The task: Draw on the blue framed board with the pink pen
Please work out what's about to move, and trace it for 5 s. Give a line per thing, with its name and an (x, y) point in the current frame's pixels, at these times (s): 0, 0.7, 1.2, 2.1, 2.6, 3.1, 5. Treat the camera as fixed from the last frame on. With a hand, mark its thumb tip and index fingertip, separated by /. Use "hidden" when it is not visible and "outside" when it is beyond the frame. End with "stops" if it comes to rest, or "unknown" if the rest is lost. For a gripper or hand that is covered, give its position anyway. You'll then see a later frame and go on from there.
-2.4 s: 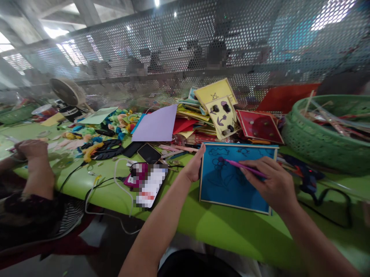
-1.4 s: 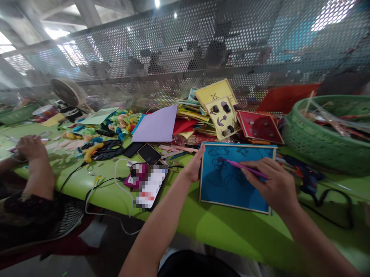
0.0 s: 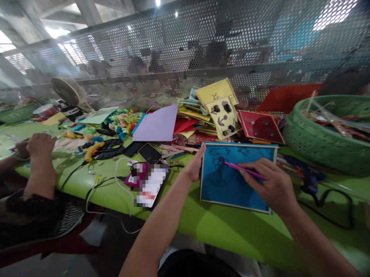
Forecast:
pink pen: (245, 170) (247, 171) (248, 169) (247, 169) (247, 169) (248, 170) (153, 194)
left hand: (204, 145)/(222, 151) (203, 144)/(223, 152) (203, 144)/(223, 152) (204, 146)/(224, 154) (204, 145)/(224, 153) (203, 145)/(223, 153) (199, 167)/(207, 155)
right hand: (242, 171)/(239, 167) (245, 171)/(240, 168) (246, 169)/(241, 167) (244, 170)/(241, 166) (246, 170)/(241, 167) (245, 170)/(241, 167) (154, 201)/(155, 202)

